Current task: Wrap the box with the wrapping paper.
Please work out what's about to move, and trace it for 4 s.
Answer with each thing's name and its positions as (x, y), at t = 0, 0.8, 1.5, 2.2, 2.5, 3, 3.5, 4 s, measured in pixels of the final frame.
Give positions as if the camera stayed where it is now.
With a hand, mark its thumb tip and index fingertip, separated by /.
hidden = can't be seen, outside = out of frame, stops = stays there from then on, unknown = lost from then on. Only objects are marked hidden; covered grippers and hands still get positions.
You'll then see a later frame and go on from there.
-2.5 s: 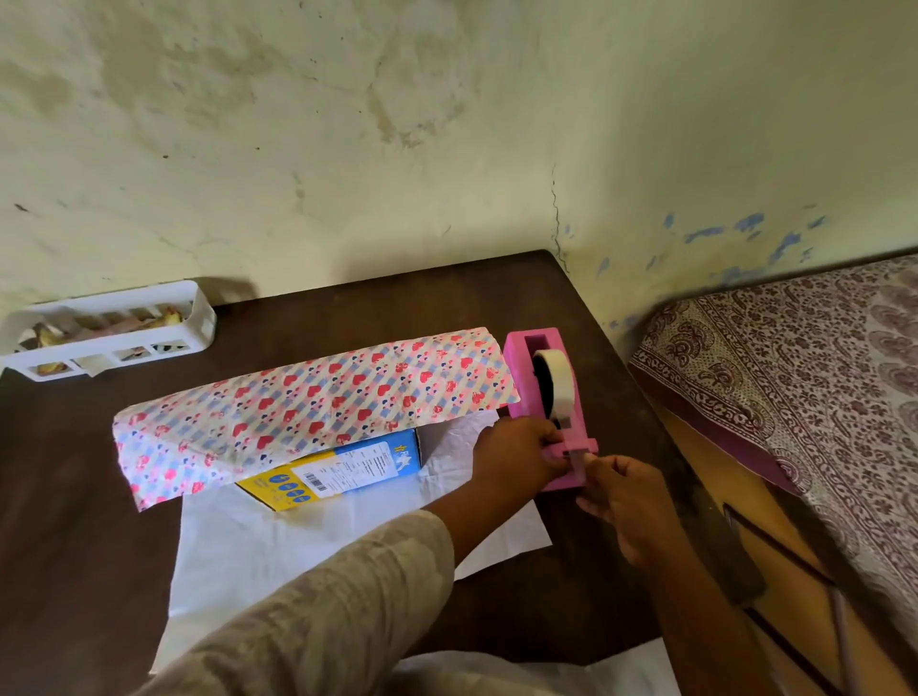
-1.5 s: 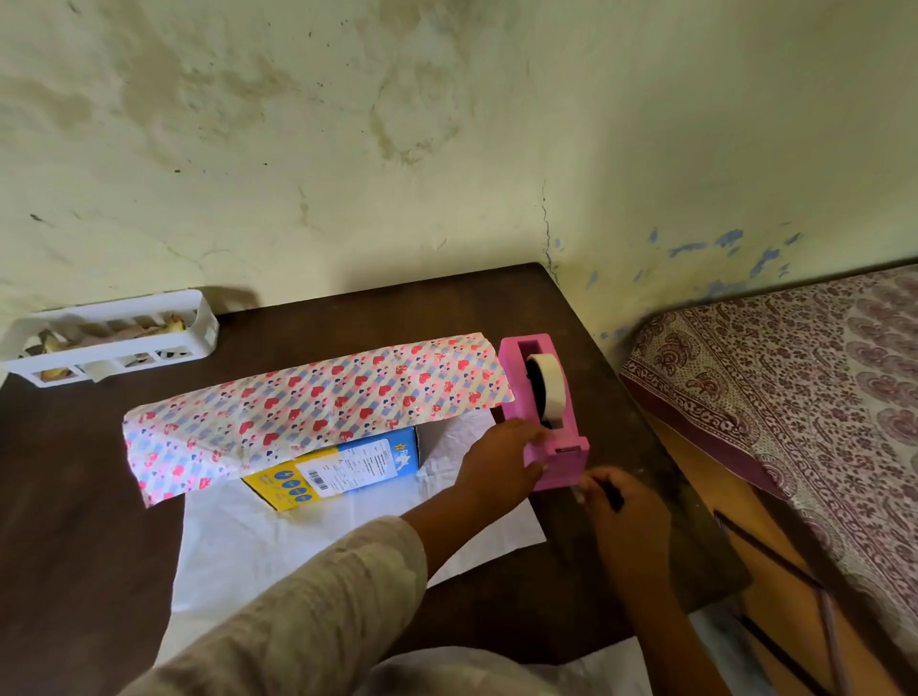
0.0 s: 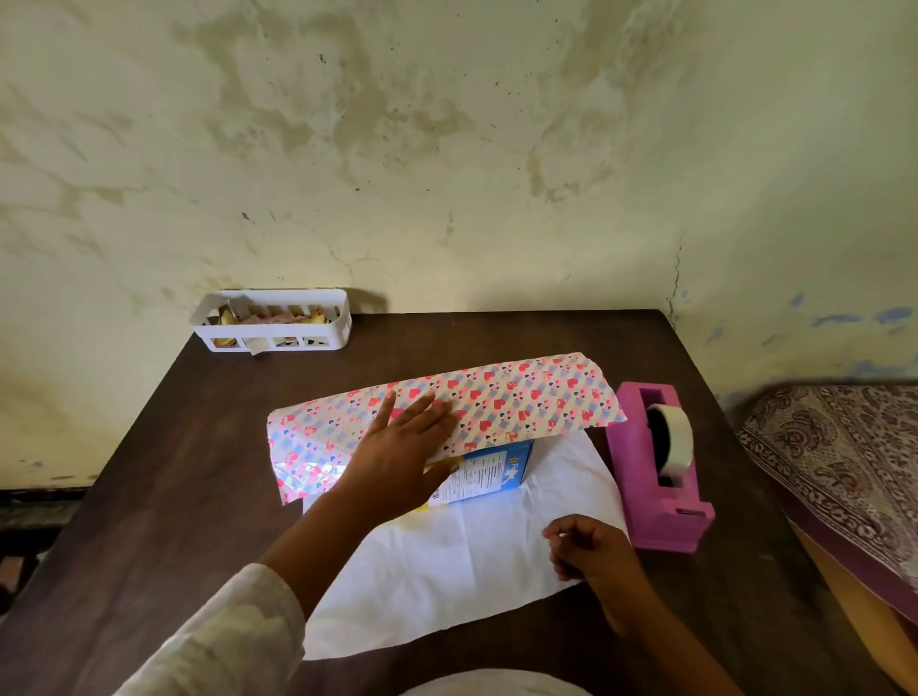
heart-patterned wrapping paper: (452, 442) (447, 443) (445, 441) (444, 442) (439, 441) (430, 427) stops
piece of clear tape: hidden hidden hidden hidden hidden hidden (685, 493) (686, 521)
left hand: (464, 459)/(463, 402) (452, 462)/(439, 426) (458, 451)/(446, 414) (463, 466)/(448, 416) (453, 497)/(449, 399) (650, 516)/(637, 454) (677, 517)/(671, 488) (680, 516)/(664, 489)
right hand: (552, 538)/(542, 539) (460, 438)/(493, 410) (453, 448)/(499, 407) (488, 454)/(509, 414) (623, 444)/(625, 439) (684, 485)/(681, 500) (691, 488)/(686, 491) (689, 519)/(687, 523)

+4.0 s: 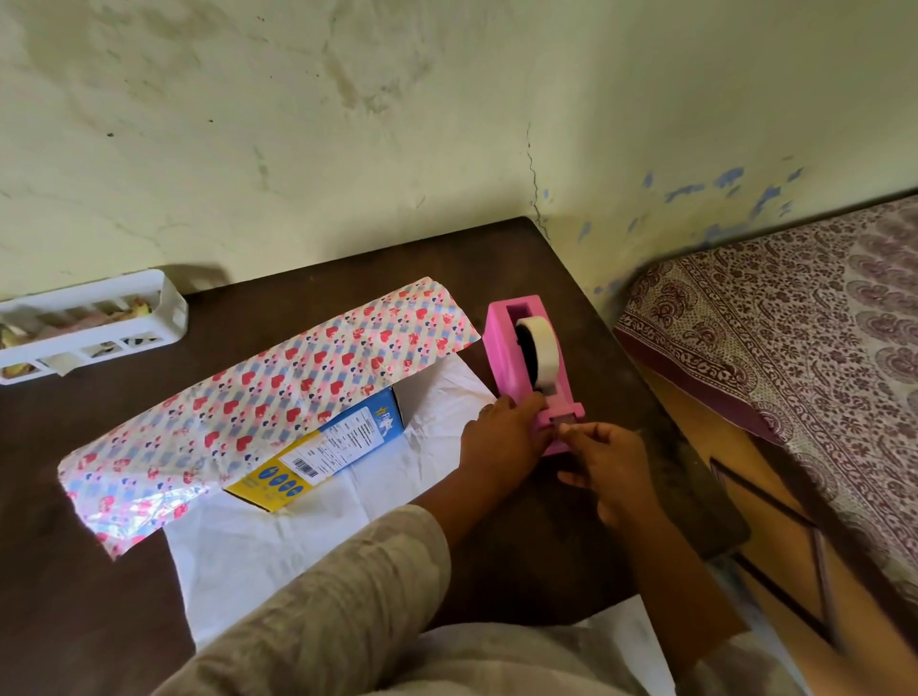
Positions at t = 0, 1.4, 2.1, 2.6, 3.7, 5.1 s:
heart-patterned wrapping paper: (280, 409) (296, 417) (284, 418) (292, 417) (285, 402) (254, 468)
yellow and blue box: (318, 452) (322, 458) (315, 462) (320, 458) (306, 434) (300, 487)
piece of clear tape: (561, 426) (332, 446) (283, 464) (258, 467) hidden hidden
left hand: (556, 423)/(541, 400) (232, 485)/(235, 459) (228, 486)/(236, 463) (243, 494)/(230, 458) (190, 458)/(193, 423) (172, 535)/(187, 525)
right hand: (562, 424)/(561, 428) (312, 456)/(328, 436) (260, 450)/(295, 443) (245, 451)/(288, 446) (338, 523)/(336, 493) (299, 517)/(318, 490)

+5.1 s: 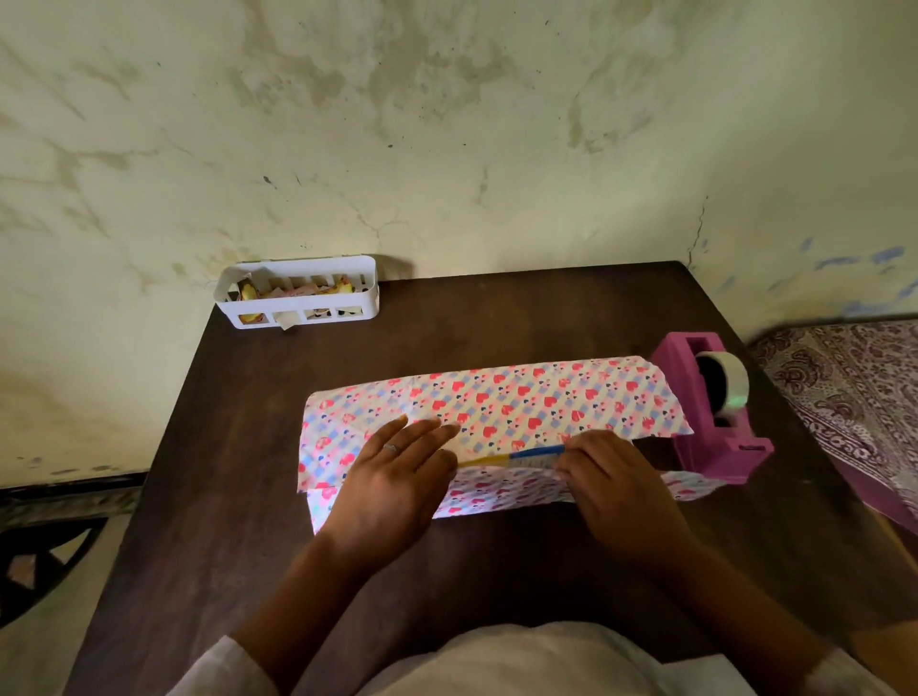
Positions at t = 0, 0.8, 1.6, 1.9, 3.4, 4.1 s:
left hand: (451, 466)/(450, 462) (451, 430)/(446, 438) (442, 467)/(438, 447) (401, 465)/(391, 473) (495, 503)/(503, 460) (512, 499)/(507, 453)
right hand: (553, 475)/(557, 458) (545, 419)/(544, 419) (492, 447)/(507, 432) (492, 446)/(507, 429) (615, 451)/(621, 456) (539, 480)/(531, 446)

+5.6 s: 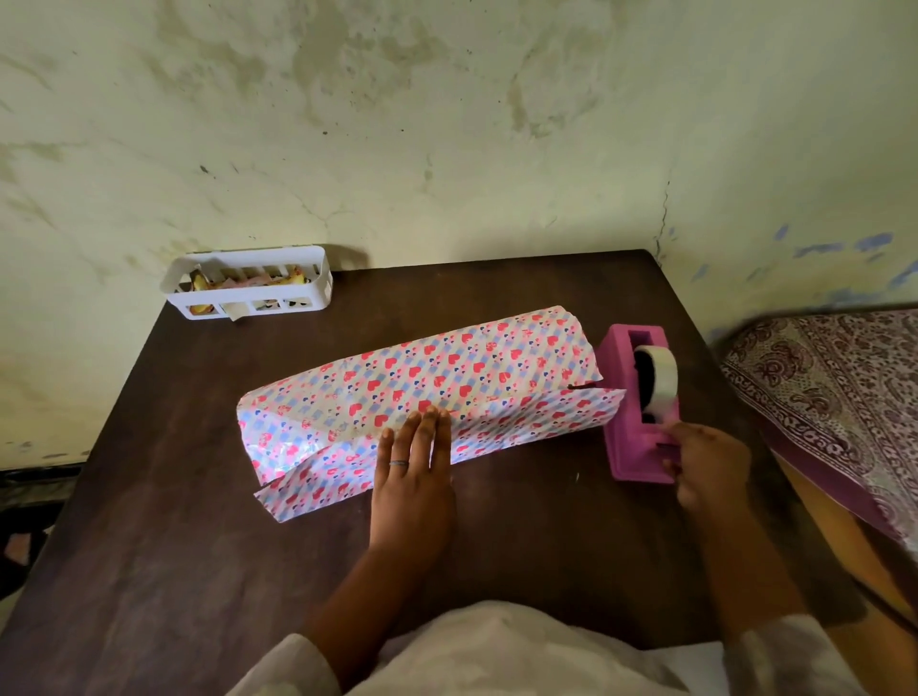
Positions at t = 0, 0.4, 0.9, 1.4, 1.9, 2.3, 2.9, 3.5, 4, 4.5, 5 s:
piece of clear tape: (666, 418) (673, 429) (668, 458) (670, 459) (657, 460) (551, 411) (436, 389) hidden hidden hidden hidden
left hand: (441, 485)/(437, 418) (432, 499)/(433, 423) (434, 499)/(434, 423) (434, 498)/(437, 424) (434, 495)/(438, 424) (428, 479)/(431, 414) (423, 484)/(432, 417) (422, 488)/(432, 417) (423, 484)/(433, 415) (423, 486)/(432, 417) (422, 469)/(425, 421)
right hand: (662, 423)/(664, 424) (676, 438)/(675, 436) (662, 455)/(668, 459) (670, 461)/(671, 467) (653, 470)/(652, 461) (542, 415)/(535, 390) (458, 403)/(408, 356) (445, 413)/(398, 377) (450, 424)/(436, 351) (447, 378)/(470, 314) (498, 378)/(517, 334)

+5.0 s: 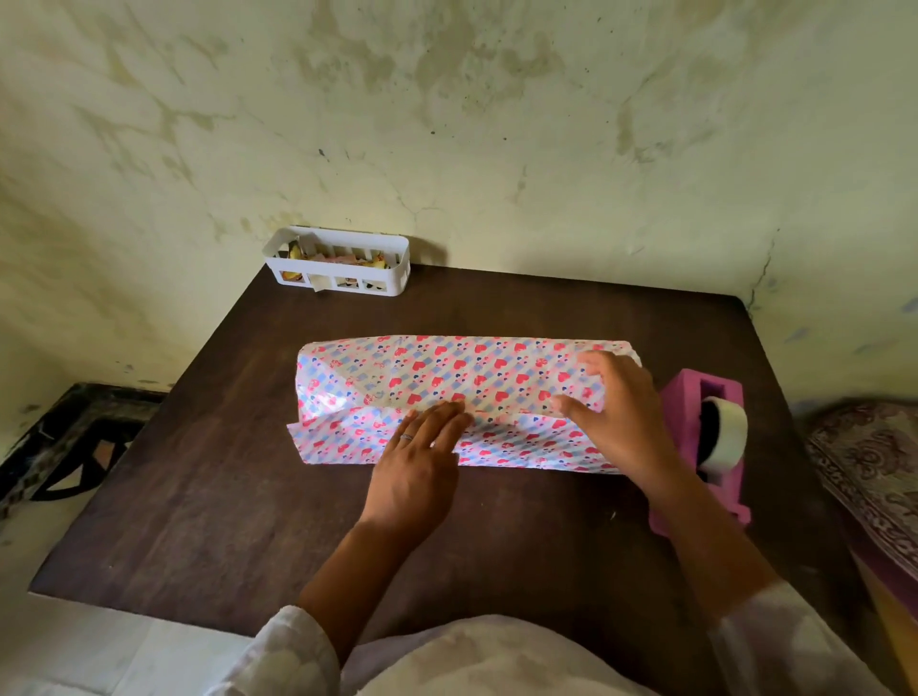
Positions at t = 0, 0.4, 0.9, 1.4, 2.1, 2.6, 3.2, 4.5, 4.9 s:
heart-patterned wrapping paper: (468, 399) (465, 398) (448, 397) (448, 397) (448, 397) (448, 397) (458, 399) (460, 421) (461, 424)
piece of clear tape: hidden hidden hidden (737, 494) (716, 529) (739, 539) (595, 409) (553, 420) (571, 426)
left hand: (456, 464)/(469, 418) (452, 442)/(455, 408) (680, 521)/(688, 470) (698, 516)/(700, 496) (692, 521)/(699, 492) (681, 519)/(693, 479) (530, 408)/(529, 365) (520, 422)/(514, 360) (523, 445)/(517, 361)
right hand: (550, 391)/(579, 352) (726, 489)/(771, 474) (716, 488)/(705, 490) (751, 509)/(733, 506) (713, 531)/(708, 537) (734, 545)/(737, 535) (578, 424)/(601, 371) (538, 433)/(560, 371) (568, 423)/(566, 423)

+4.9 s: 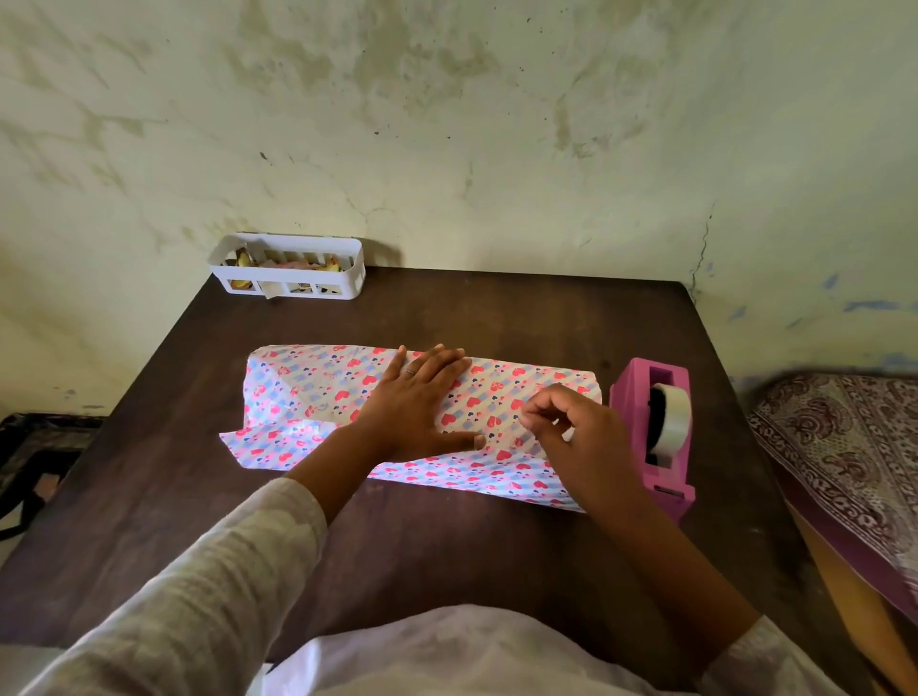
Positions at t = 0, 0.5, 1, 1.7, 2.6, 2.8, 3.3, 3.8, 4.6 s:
piece of clear tape: (525, 413) (503, 409) hidden hidden hidden hidden hidden hidden hidden
piece of clear tape: hidden hidden hidden hidden hidden hidden hidden (683, 464) (667, 503)
left hand: (481, 436)/(472, 355) (475, 406)/(471, 354) (460, 388)/(469, 353) (462, 395)/(469, 352) (453, 372)/(451, 349) (551, 400)/(548, 373) (656, 492)/(649, 459) (644, 494)/(636, 467) (639, 486)/(643, 465)
right hand: (521, 411)/(520, 410) (497, 434)/(491, 365) (464, 438)/(437, 379) (477, 396)/(490, 341) (700, 461)/(698, 458) (689, 480)/(682, 482) (664, 474)/(658, 472) (684, 475)/(674, 472) (663, 507)/(656, 516)

